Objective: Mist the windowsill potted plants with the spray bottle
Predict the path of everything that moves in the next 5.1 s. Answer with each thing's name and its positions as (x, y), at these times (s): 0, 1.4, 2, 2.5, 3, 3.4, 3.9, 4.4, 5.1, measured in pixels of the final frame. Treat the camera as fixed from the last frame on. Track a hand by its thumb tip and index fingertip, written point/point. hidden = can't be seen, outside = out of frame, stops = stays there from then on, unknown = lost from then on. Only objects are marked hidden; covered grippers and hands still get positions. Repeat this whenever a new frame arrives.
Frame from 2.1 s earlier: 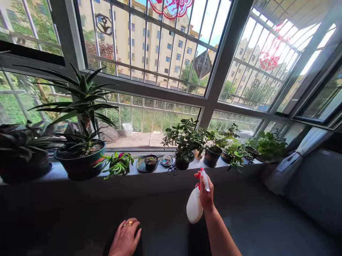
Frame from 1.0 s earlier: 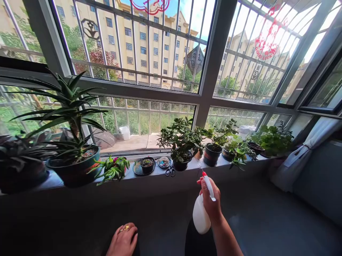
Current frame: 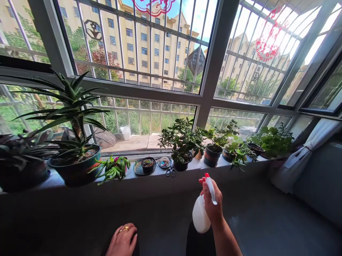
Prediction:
white spray bottle with red nozzle: (201, 210) (203, 209) (202, 202) (200, 205) (194, 207) (197, 212) stops
right hand: (205, 183)/(202, 179) (207, 176)/(203, 174) (202, 168)/(200, 171) (200, 172)/(197, 174) (191, 177)/(189, 180) (192, 179)/(192, 186) (193, 179)/(191, 181) stops

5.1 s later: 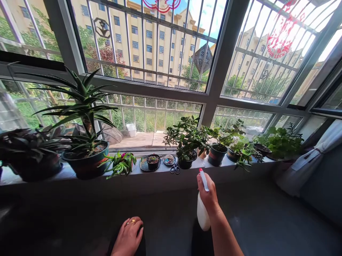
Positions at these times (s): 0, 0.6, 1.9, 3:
white spray bottle with red nozzle: (202, 207) (190, 204) (186, 212) (200, 205)
right hand: (199, 176)/(197, 180) (187, 174)/(185, 176) (180, 178)/(179, 184) (201, 177)/(199, 177)

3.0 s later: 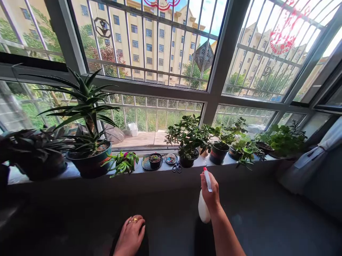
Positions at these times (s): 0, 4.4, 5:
white spray bottle with red nozzle: (203, 203) (204, 179) (200, 168)
left hand: (144, 225)/(146, 223) (145, 221)/(152, 215) (148, 220)/(155, 213)
right hand: (203, 175)/(201, 175) (201, 161)/(200, 165) (198, 163)/(197, 166)

